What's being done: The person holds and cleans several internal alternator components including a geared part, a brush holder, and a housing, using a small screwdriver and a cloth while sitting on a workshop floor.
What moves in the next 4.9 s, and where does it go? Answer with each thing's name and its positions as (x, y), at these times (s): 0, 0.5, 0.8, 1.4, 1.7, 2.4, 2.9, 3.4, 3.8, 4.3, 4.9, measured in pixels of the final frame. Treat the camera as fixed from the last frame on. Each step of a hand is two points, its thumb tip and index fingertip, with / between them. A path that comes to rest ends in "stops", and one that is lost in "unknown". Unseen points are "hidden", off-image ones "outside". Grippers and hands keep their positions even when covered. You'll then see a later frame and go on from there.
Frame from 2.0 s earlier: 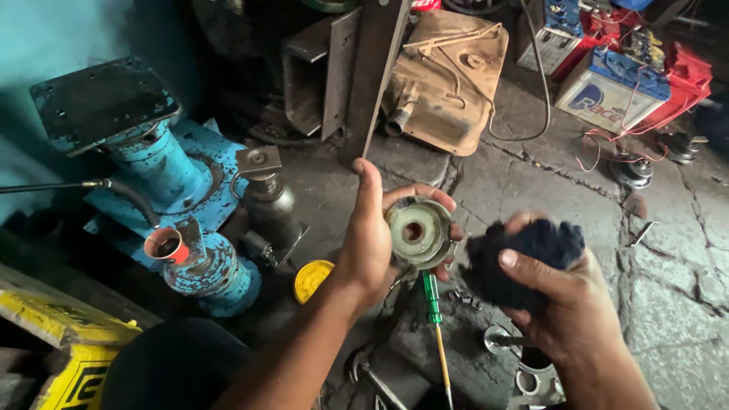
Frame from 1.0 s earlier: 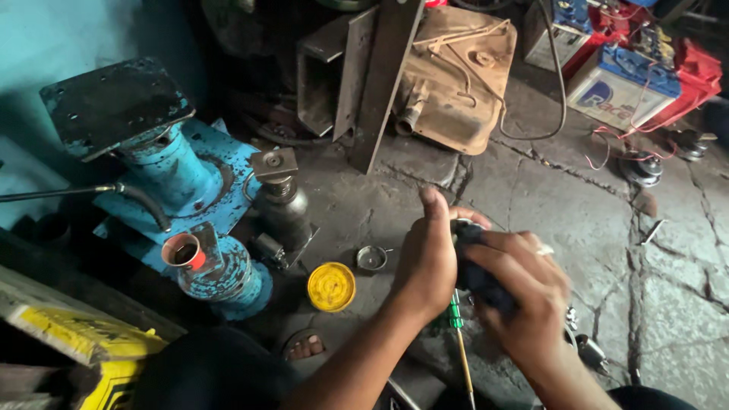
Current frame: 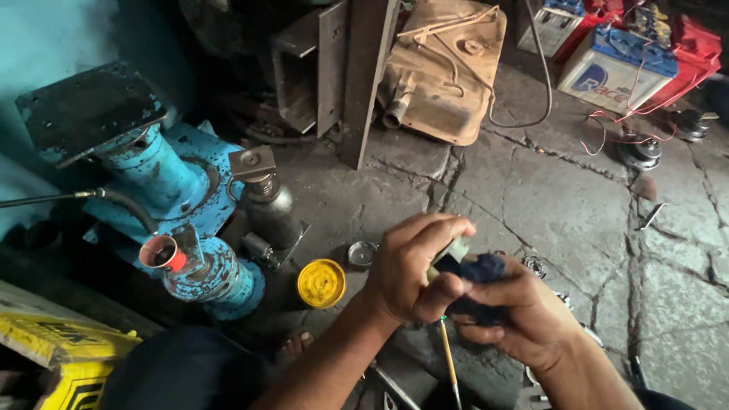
round pale green plastic gear housing: (451, 255) (431, 222) (431, 230) (414, 214) (414, 214) (414, 216) (417, 217) (430, 213) (452, 237) (442, 235) (430, 233)
dark blue cloth rag: (478, 285) (566, 255) (519, 258) (434, 257) (467, 250) (559, 229) (558, 237) (436, 259) (474, 281) (439, 289) (551, 303)
left hand: (457, 282)/(465, 223) (361, 176)/(450, 189) (360, 178)/(451, 195) (392, 200)/(423, 199) (417, 180)/(415, 236) (349, 176)/(429, 181) (345, 169)/(432, 181) (387, 201)/(449, 200) (450, 267)/(468, 211) (442, 210)/(446, 233) (387, 230)/(453, 204)
right hand: (472, 284)/(458, 281) (585, 235)/(568, 223) (502, 265)/(516, 231) (420, 274)/(405, 239) (417, 301)/(397, 265) (568, 234)/(542, 189) (544, 217)/(555, 204) (446, 270)/(427, 224) (437, 295)/(429, 265) (434, 277)/(426, 254) (558, 263)/(531, 262)

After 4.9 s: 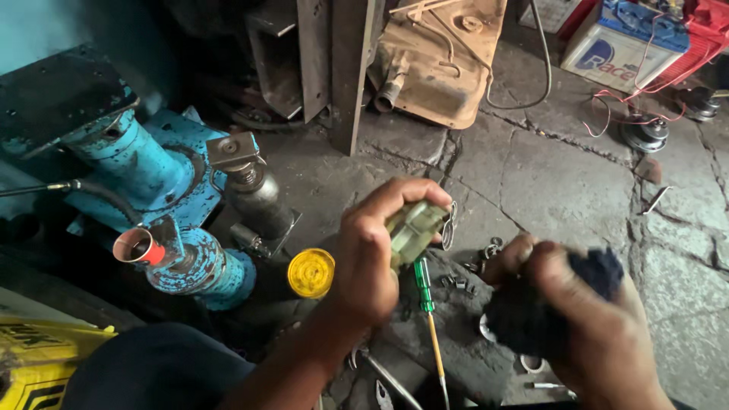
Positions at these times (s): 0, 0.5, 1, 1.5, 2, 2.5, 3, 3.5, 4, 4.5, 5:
round pale green plastic gear housing: (415, 231) (439, 251) (439, 246) (444, 242) (410, 234) (415, 222) (427, 243) (427, 252) (427, 273) (468, 285) (402, 216)
dark blue cloth rag: (547, 305) (454, 338) (511, 351) (453, 308) (510, 298) (489, 306) (515, 313) (504, 282) (484, 320) (503, 347) (499, 334)
left hand: (363, 230)/(442, 200) (401, 259)/(464, 232) (390, 247)/(464, 225) (404, 199)/(468, 231) (348, 152)/(441, 206) (350, 154)/(425, 182) (406, 181)/(454, 201) (397, 160)/(458, 221) (398, 154)/(470, 254) (388, 182)/(507, 241) (298, 169)/(438, 174)
right hand: (555, 263)/(527, 260) (436, 343)/(428, 261) (472, 351)/(432, 265) (459, 317)/(434, 247) (470, 293)/(471, 244) (447, 293)/(453, 236) (468, 286)/(473, 258) (488, 281)/(493, 251) (459, 330)/(442, 273) (496, 350)/(503, 335) (508, 305)/(493, 309)

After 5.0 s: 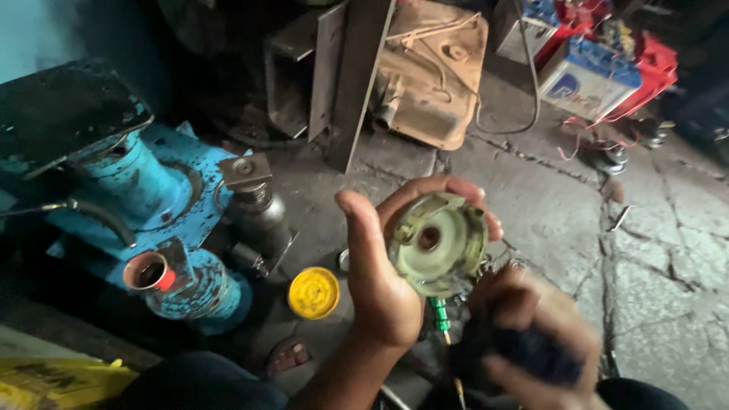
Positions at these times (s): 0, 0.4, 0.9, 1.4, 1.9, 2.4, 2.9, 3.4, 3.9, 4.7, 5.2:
round pale green plastic gear housing: (437, 243) (433, 240) (419, 227) (406, 241) (427, 248) (409, 243) (423, 248) (415, 252) (393, 250) (425, 274) (452, 274)
dark blue cloth rag: (518, 351) (505, 317) (469, 293) (450, 293) (456, 295) (453, 292) (464, 298) (453, 297) (547, 312) (462, 333) (443, 333)
left hand: (336, 198)/(466, 203) (337, 196)/(452, 195) (338, 198)/(424, 190) (329, 208)/(424, 202) (345, 209)/(451, 215) (320, 203)/(425, 201) (336, 213)/(440, 205) (329, 216)/(438, 214) (282, 206)/(418, 201) (329, 282)/(455, 227) (427, 303)/(466, 222)
right hand: (526, 323)/(509, 327) (483, 296)/(499, 269) (452, 291)/(463, 266) (442, 267)/(447, 262) (429, 261)/(417, 263) (434, 271)/(427, 279) (430, 270)/(451, 283) (428, 277)/(436, 292) (525, 273)/(534, 268) (439, 312)/(449, 286) (451, 337)/(429, 292)

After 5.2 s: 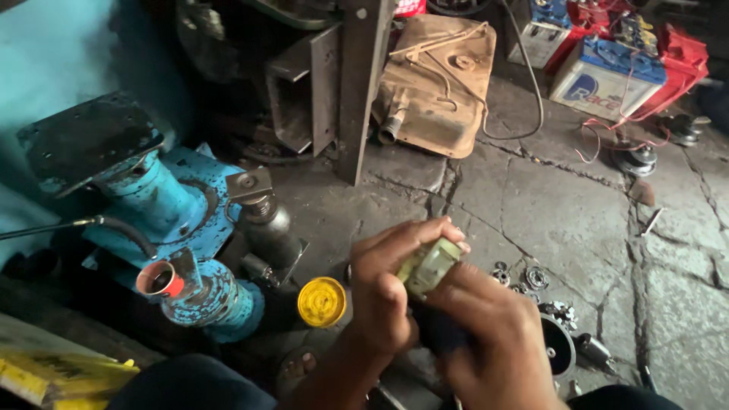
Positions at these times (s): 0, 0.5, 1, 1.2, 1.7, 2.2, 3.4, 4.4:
round pale green plastic gear housing: (431, 269) (412, 256) (415, 252) (417, 257) (424, 260) (438, 267) (403, 214) (421, 220)
dark blue cloth rag: (440, 330) (426, 327) (424, 309) (429, 291) (422, 320) (478, 318) (495, 312) (433, 369)
left hand: (395, 291)/(453, 221) (357, 255)/(432, 220) (382, 260)/(430, 220) (385, 267)/(431, 228) (389, 261)/(441, 234) (399, 282)/(455, 238) (326, 195)/(402, 189) (389, 212)/(398, 186)
right hand: (449, 334)/(426, 290) (443, 329)/(405, 284) (422, 300)/(416, 271) (418, 308)/(405, 277) (432, 308)/(417, 273) (485, 288)/(473, 275) (498, 299)/(478, 275) (441, 375)/(437, 331)

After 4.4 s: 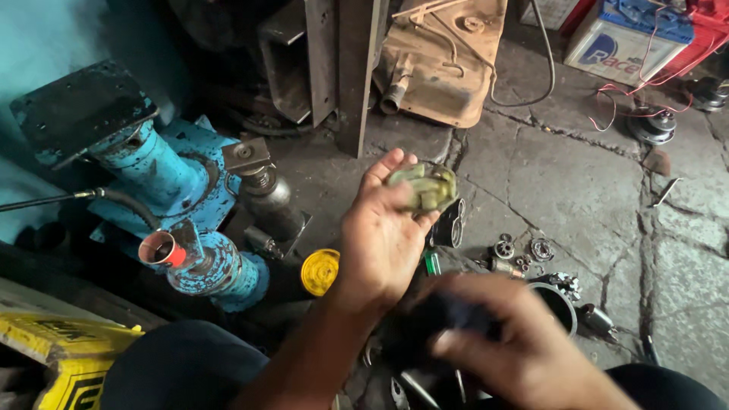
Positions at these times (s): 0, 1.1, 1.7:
round pale green plastic gear housing: (421, 188) (401, 208) (421, 220)
dark blue cloth rag: (433, 336) (563, 252) (535, 239)
left hand: (388, 179)/(398, 153) (347, 164)/(429, 168) (385, 173)/(434, 180)
right hand: (441, 341)/(437, 298) (594, 238)/(579, 218) (516, 227)/(533, 217)

